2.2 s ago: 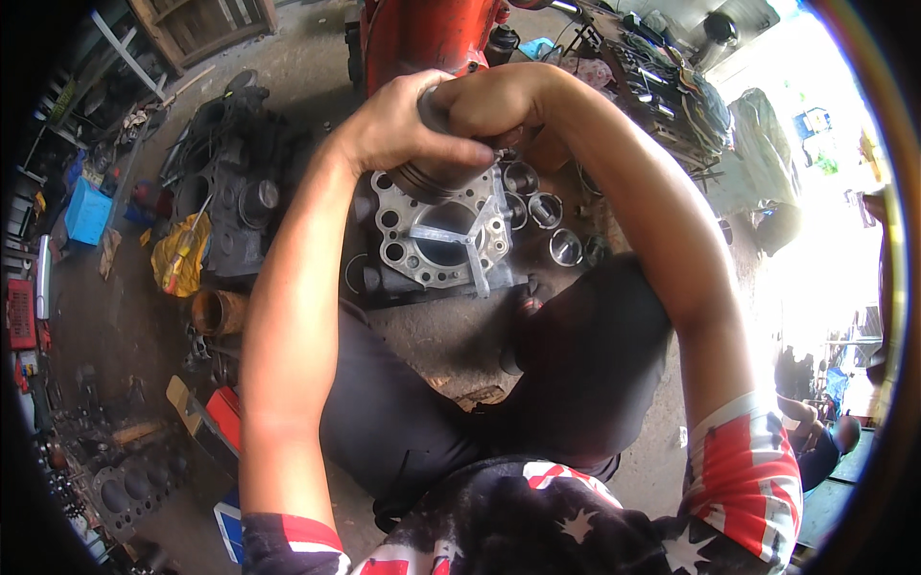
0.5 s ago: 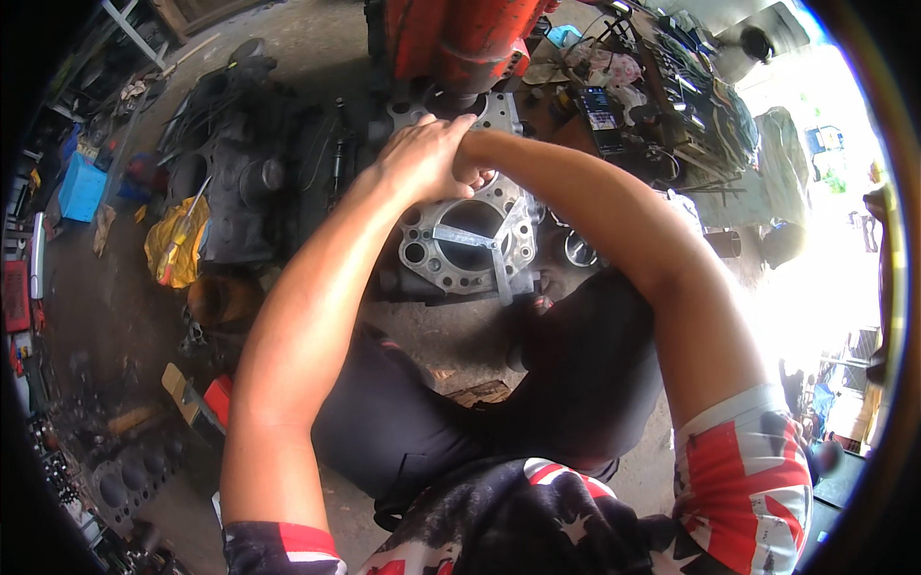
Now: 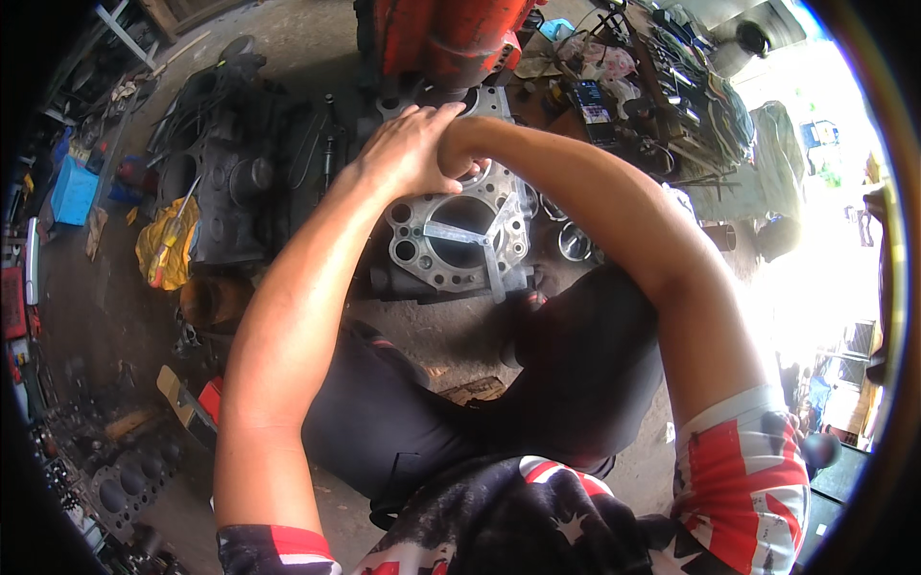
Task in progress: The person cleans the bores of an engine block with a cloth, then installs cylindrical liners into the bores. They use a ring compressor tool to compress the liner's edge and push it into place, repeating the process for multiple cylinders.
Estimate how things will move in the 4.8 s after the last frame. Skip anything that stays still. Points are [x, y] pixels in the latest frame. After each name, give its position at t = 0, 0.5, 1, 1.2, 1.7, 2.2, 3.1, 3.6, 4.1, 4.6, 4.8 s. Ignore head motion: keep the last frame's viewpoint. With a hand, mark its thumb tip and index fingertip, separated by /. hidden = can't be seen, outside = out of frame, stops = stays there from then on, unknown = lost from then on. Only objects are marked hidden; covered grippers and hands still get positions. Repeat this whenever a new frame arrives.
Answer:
metal piston: hidden hidden hidden hidden [470, 151] [489, 166] [506, 155] stops
steel feeler gauge set: [486, 240] [486, 240] [486, 240] [486, 240] [486, 240] [484, 243] [551, 259] [543, 271] [524, 258] [528, 252] [535, 261]
left hand: [448, 187]/[459, 101] [449, 186]/[457, 102] [454, 184]/[461, 99] [454, 185]/[463, 101] [473, 163]/[475, 77] [463, 260]/[469, 236] [555, 258]/[553, 259] [555, 275]/[553, 283] [546, 249]/[551, 249] [537, 245]/[544, 246] [550, 261]/[552, 262]
right hand: [447, 177]/[455, 176] [445, 176]/[454, 175] [445, 177]/[455, 175] [446, 177]/[456, 176] [456, 156]/[468, 154] [487, 167]/[504, 170] [601, 239]/[601, 227] [575, 251]/[577, 235] [577, 249]/[580, 236] [563, 272]/[555, 264] [569, 258]/[552, 258]

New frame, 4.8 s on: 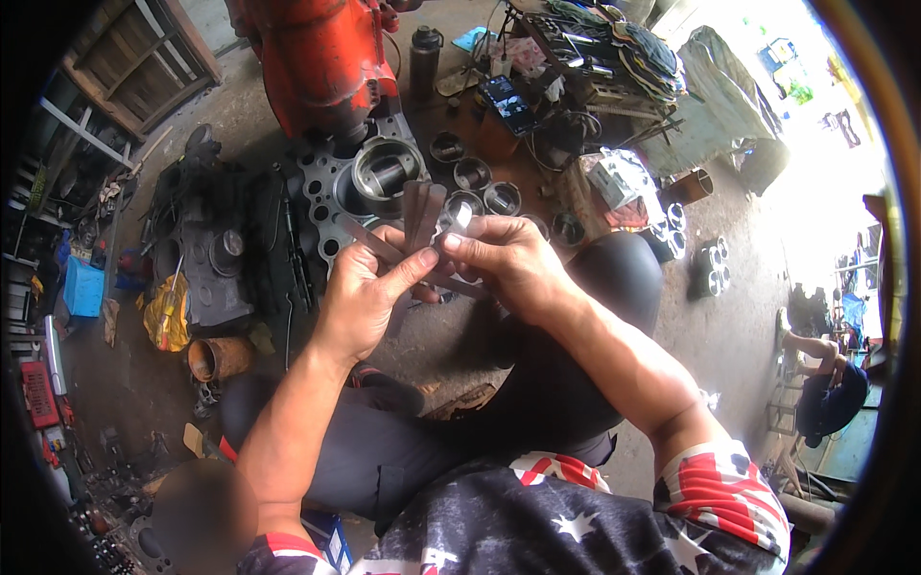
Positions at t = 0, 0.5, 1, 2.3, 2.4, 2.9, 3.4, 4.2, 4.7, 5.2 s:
metal piston: [387, 174] [387, 174] [387, 174] [393, 203] [400, 214] [389, 174] [361, 186] [374, 190] [383, 197] [384, 200]
steel feeler gauge set: [416, 253] [392, 246] [407, 260] [304, 175] [313, 185] [352, 219] [361, 224] [360, 219] stops
left hand: [425, 249]/[433, 250] [405, 236]/[405, 234] [441, 270]/[432, 250] [315, 163]/[318, 170] [324, 174]/[326, 183] [353, 209]/[347, 221] [357, 217]/[349, 232] [357, 217]/[345, 232] [354, 212]/[344, 230] [353, 211]/[344, 230]
right hand: [445, 242]/[440, 247] [444, 251]/[449, 246] [426, 268]/[422, 256] [424, 200]/[423, 202] [426, 211]/[424, 214] [401, 173]/[400, 178] [369, 185]/[364, 192] [377, 199]/[371, 199] [381, 207]/[377, 209] [380, 208]/[377, 212]

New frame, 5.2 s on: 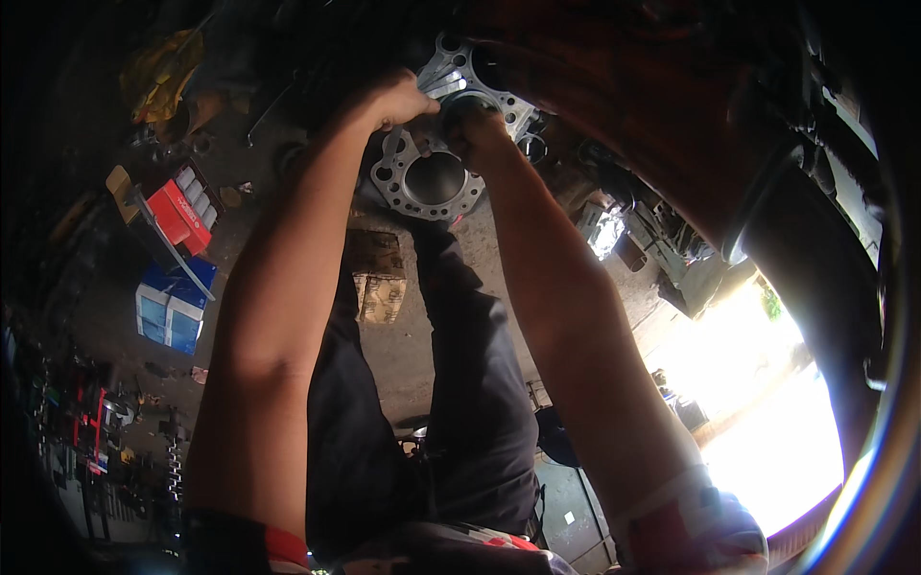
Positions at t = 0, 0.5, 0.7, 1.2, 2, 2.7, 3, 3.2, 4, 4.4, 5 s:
metal piston: [468, 115] [463, 110] [470, 117] [494, 145] [490, 164] [507, 154] [502, 143] [489, 130] [472, 116] [468, 116] [464, 109]
steel feeler gauge set: [432, 98] [429, 93] [421, 85] [354, 131] [360, 138] [419, 121] [426, 111] [426, 106] [432, 96] [433, 95] [437, 89]
left hand: [438, 106]/[414, 107] [443, 107]/[419, 101] [445, 107]/[413, 90] [351, 84]/[377, 95] [374, 113]/[370, 109] [440, 131]/[433, 120] [442, 120]/[434, 117] [437, 112]/[428, 112] [434, 105]/[418, 110] stops
right hand: [456, 104]/[451, 109] [444, 97]/[443, 98] [450, 95]/[447, 99] [527, 148]/[512, 152] [523, 179]/[513, 180] [522, 150]/[507, 154] [503, 128]/[487, 136] [482, 114]/[470, 120] [458, 109]/[455, 110] [455, 107]/[451, 111] [453, 100]/[450, 107]

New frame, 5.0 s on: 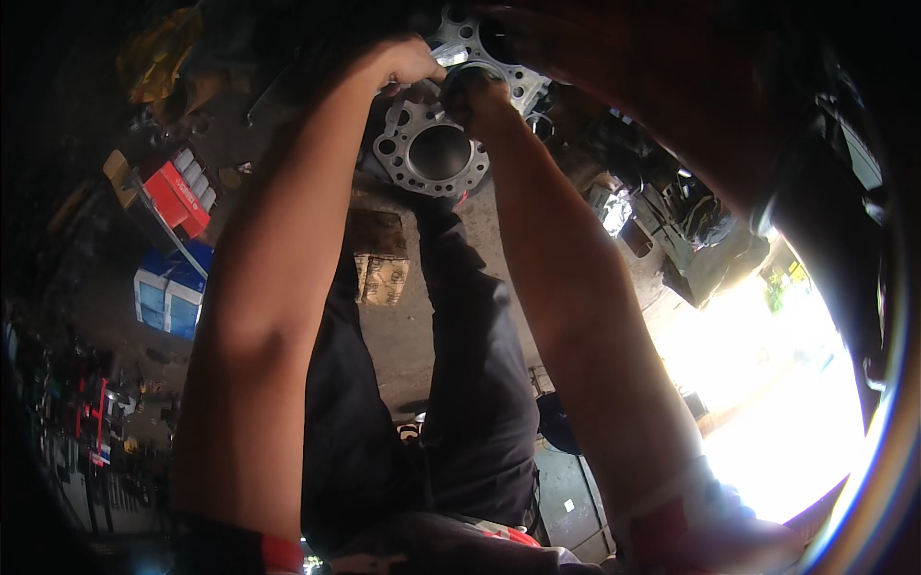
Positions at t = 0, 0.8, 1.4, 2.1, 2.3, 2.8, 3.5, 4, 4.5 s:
metal piston: [469, 86] [562, 156] [519, 170] [489, 135] [494, 139] [495, 142] [504, 168] stops
steel feeler gauge set: [442, 63] [330, 97] [254, 133] [253, 97] [254, 91] [279, 91] [407, 130] [399, 131] [397, 141]
left hand: [440, 82]/[424, 84] [343, 69]/[349, 71] [179, 134]/[196, 82] [247, 71]/[242, 25] [250, 62]/[247, 26] [282, 63]/[276, 25] [428, 122]/[437, 104] [399, 145]/[391, 117] [398, 148]/[412, 114]
right hand: [459, 76]/[455, 82] [556, 164]/[551, 145] [514, 183]/[518, 178] [484, 156]/[487, 148] [479, 154]/[482, 146] [490, 152]/[496, 141] [392, 183]/[415, 147] [396, 178]/[411, 151] [394, 192]/[404, 168]

